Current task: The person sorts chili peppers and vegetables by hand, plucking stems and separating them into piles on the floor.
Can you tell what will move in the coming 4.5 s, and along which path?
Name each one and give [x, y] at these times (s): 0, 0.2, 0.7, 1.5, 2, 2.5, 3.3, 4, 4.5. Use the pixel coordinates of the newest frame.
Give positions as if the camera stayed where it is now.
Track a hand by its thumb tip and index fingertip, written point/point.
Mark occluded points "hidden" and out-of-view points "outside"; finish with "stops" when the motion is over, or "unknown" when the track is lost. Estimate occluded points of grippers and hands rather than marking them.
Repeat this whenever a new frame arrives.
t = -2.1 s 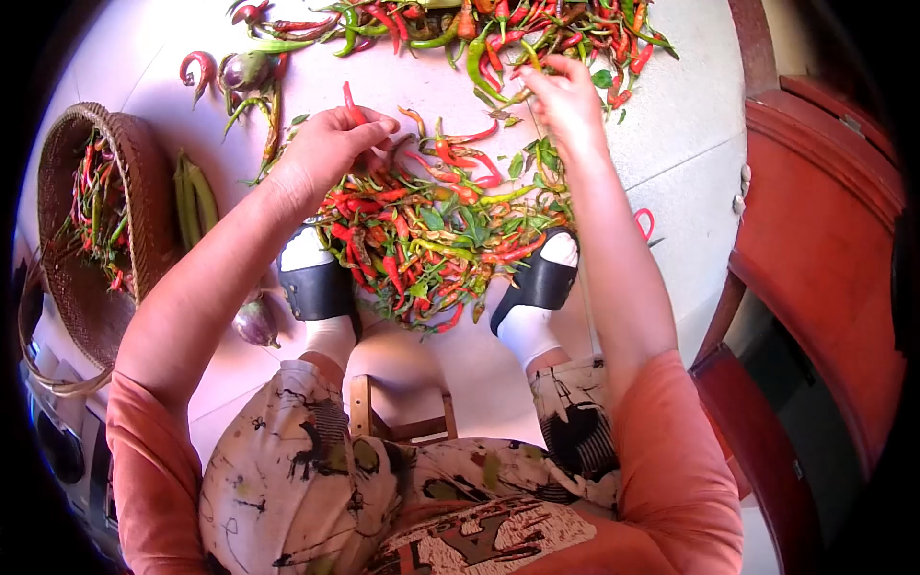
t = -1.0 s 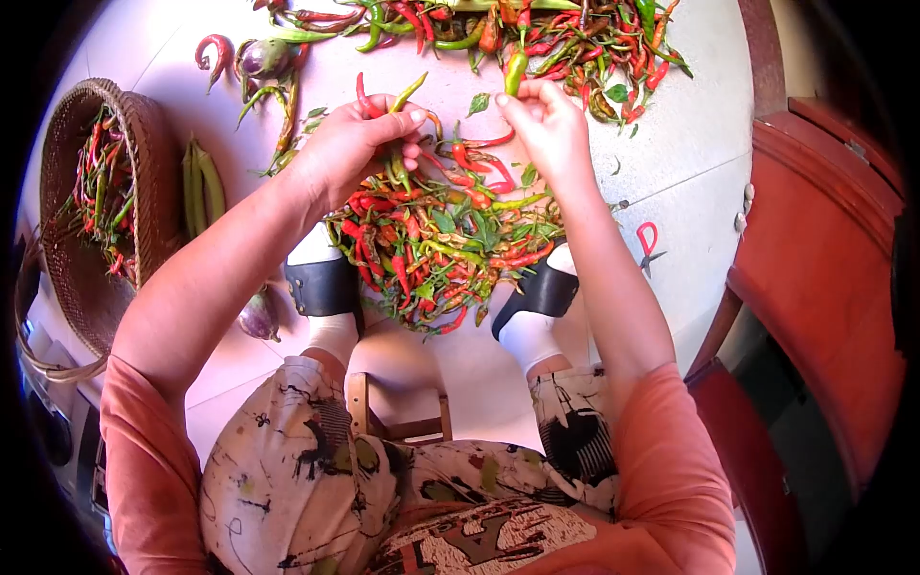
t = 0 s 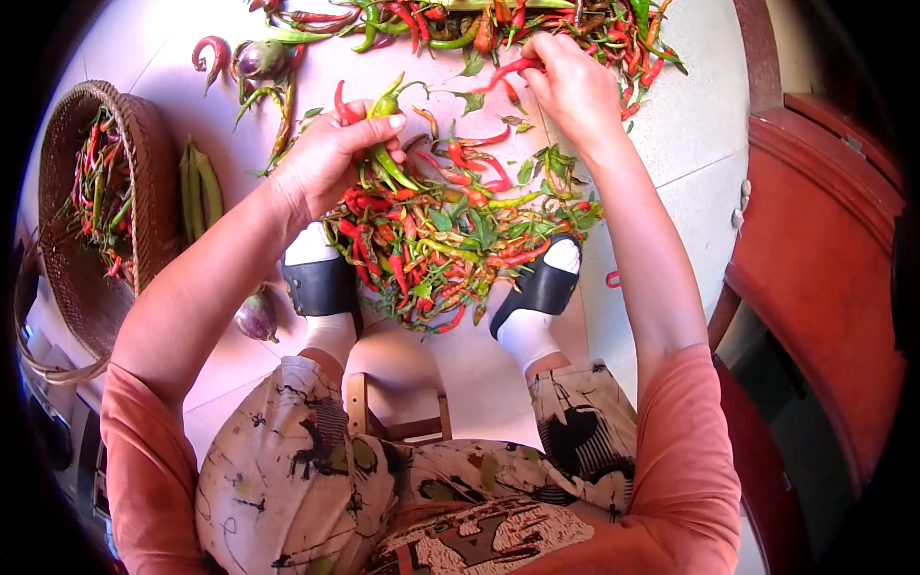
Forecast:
red chili with hooked tip: [344, 106] [337, 106] [368, 105] [358, 112] [358, 107] hidden hidden hidden hidden
thin yellow-green chili: [378, 155] [373, 154] [405, 162] [394, 117] [397, 116] hidden hidden hidden hidden
thick light green chili: [382, 144] [375, 142] [414, 148] [372, 189] [354, 196] hidden hidden hidden hidden
long curved red chili: [510, 69] [521, 47] [454, 107] [404, 152] [410, 154] [194, 65] hidden hidden hidden
small red-orange chili: [512, 93] [512, 93] [512, 93] [512, 93] [512, 93] [512, 93] [427, 151] [381, 116] hidden
left hand: [397, 121]/[399, 122] [392, 115]/[394, 121] [421, 113]/[433, 120] [406, 127]/[423, 137] [407, 121]/[413, 142] [169, 83]/[172, 82] [420, 163]/[429, 172] [368, 117]/[382, 119] unknown
right hand: [533, 68]/[531, 56] [546, 75]/[553, 64] [462, 134]/[460, 134] [473, 122]/[447, 123] [467, 143]/[453, 153] [530, 156]/[525, 134] [422, 183]/[417, 185] [544, 88]/[548, 74] [558, 83]/[569, 76]

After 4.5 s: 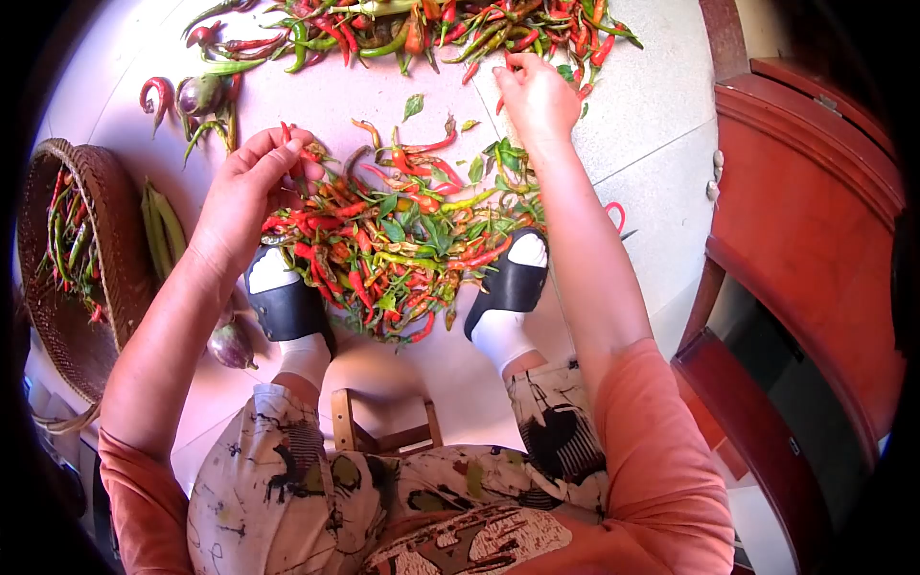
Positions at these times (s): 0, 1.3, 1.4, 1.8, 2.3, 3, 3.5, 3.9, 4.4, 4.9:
small red chili: hidden [515, 80] [498, 99] [346, 187] [343, 173] [347, 193] [342, 199] [334, 197] hidden hidden
tiny red chili: [470, 73] [470, 73] [470, 73] [470, 73] [464, 100] [326, 152] [316, 156] [306, 153] hidden hidden
curved olive-green chili: hidden [488, 48] [488, 48] [488, 48] [488, 48] [476, 41] [471, 44] [480, 62] [331, 102] hidden
right hand: [500, 73]/[511, 65] [514, 94]/[517, 84] [490, 104]/[491, 95] [460, 104]/[468, 91] [468, 112]/[483, 103] [479, 42]/[492, 43] [478, 58]/[482, 62] [475, 95]/[464, 91] [341, 191]/[335, 148] [464, 60]/[481, 53]

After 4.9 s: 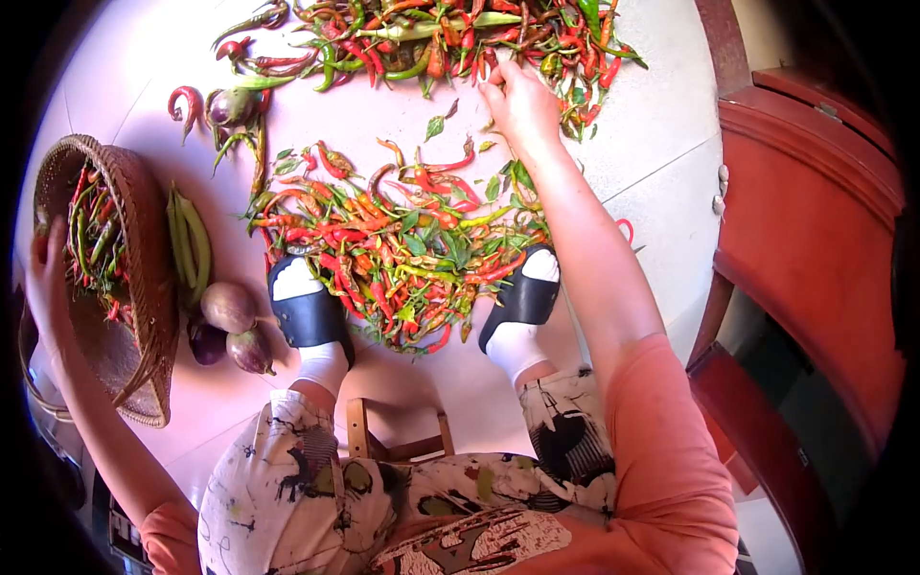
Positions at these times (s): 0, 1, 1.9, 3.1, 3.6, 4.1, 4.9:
dark green chili: hidden [314, 131] [337, 133] hidden hidden hidden hidden
withered brown chili: hidden [517, 25] [518, 80] hidden hidden hidden hidden
small red chili with leafy stem: hidden [437, 124] [437, 124] [437, 125] [371, 153] [368, 190] [354, 189]
left hand: [57, 225]/[48, 221] [341, 133]/[358, 146] [360, 135]/[375, 144] [34, 243]/[34, 237] [337, 179]/[346, 164] [355, 174]/[365, 177] [353, 172]/[364, 174]
right hand: [481, 84]/[497, 78] [539, 40]/[531, 55] [513, 119]/[501, 110] [449, 132]/[454, 122] [379, 174]/[371, 176] [384, 197]/[376, 211] [534, 71]/[539, 68]

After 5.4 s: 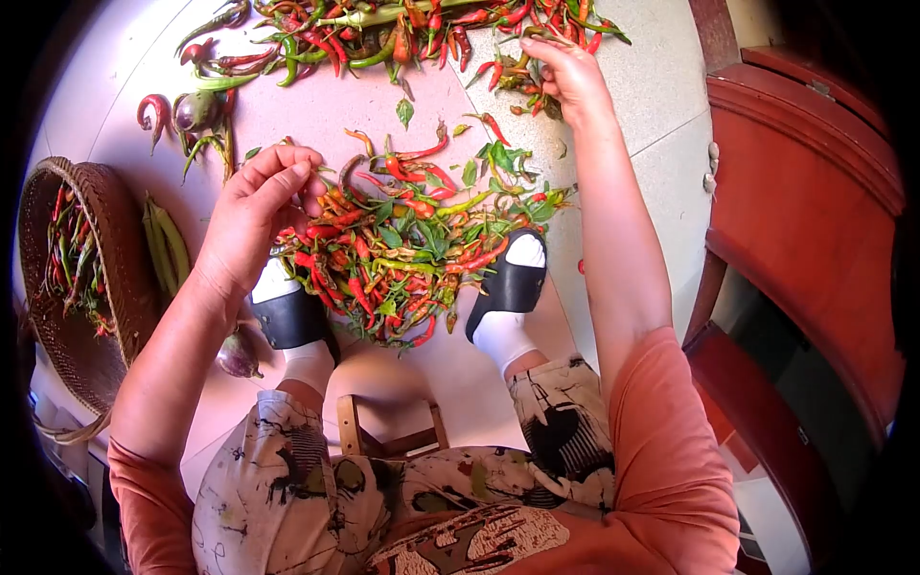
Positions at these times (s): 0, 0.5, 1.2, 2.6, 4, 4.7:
brownish green chilies: [538, 40] [326, 153] [304, 164] [302, 166] [308, 200] [312, 200]
small curved green chili: hidden hidden hidden [483, 80] [505, 80] [328, 180]
left hand: [302, 163]/[317, 166] [327, 150]/[354, 149] [297, 150]/[310, 164] [297, 150]/[310, 164] [325, 190]/[350, 174] [341, 183]/[360, 162]
right hand: [524, 45]/[524, 46] [346, 183]/[332, 175] [497, 71]/[511, 66] [463, 98]/[479, 97] [509, 81]/[494, 74] [366, 191]/[361, 179]

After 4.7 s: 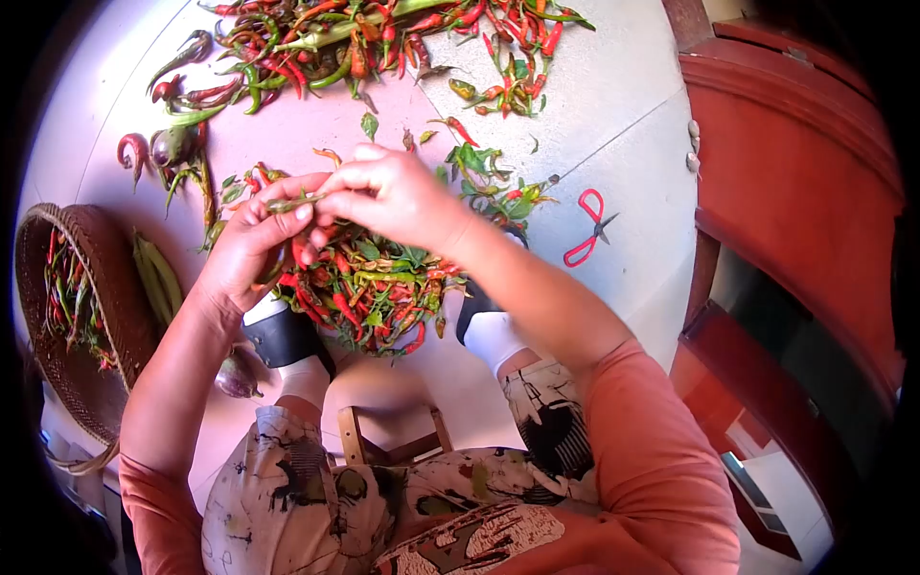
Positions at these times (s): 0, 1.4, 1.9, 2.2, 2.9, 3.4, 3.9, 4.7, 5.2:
brownish green chilies: [282, 223] [272, 211] [269, 215] [269, 217] [271, 216] [282, 221] [208, 250] hidden hidden
small curved green chili: [295, 203] [277, 195] [274, 196] [274, 196] [276, 197] [279, 191] hidden hidden hidden
short red chili: [492, 93] [499, 116] [503, 129] [495, 139] hidden hidden hidden hidden hidden
left hand: [305, 204]/[325, 181] [292, 198]/[307, 183] [290, 196]/[302, 185] [290, 197]/[303, 186] [291, 198]/[305, 188] [293, 191]/[323, 190] [213, 214]/[230, 217] [74, 235]/[70, 198] [166, 238]/[164, 210]
right hand: [331, 209]/[326, 198] [496, 124]/[507, 114] [516, 113]/[501, 106] [505, 119]/[490, 111] [498, 120]/[491, 107] [394, 194]/[371, 181] [444, 110]/[440, 96] [530, 126]/[531, 119] [521, 138]/[522, 129]

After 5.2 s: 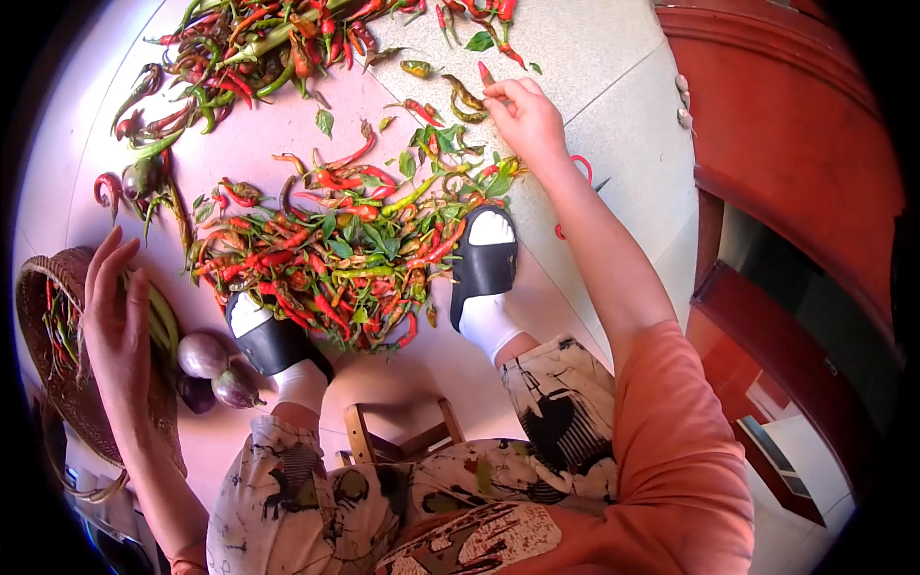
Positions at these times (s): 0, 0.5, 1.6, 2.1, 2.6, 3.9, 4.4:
stubby yellow-green pepper: [417, 68] [417, 68] [277, 191] [263, 203] [288, 180] [259, 196] [284, 224]
small dark red chili: hidden hidden hidden [319, 82] [319, 82] [274, 200] hidden
left hand: [134, 272]/[131, 245] [150, 272]/[147, 245] [237, 194]/[260, 166] [208, 180]/[244, 199] [181, 166]/[259, 159] [238, 193]/[256, 198] [286, 237]/[290, 221]
right hand: [487, 110]/[487, 101] [459, 93]/[458, 85] [359, 37]/[367, 25] [384, 81]/[393, 62] [256, 184]/[252, 170] [351, 104]/[347, 97] [356, 64]/[357, 58]

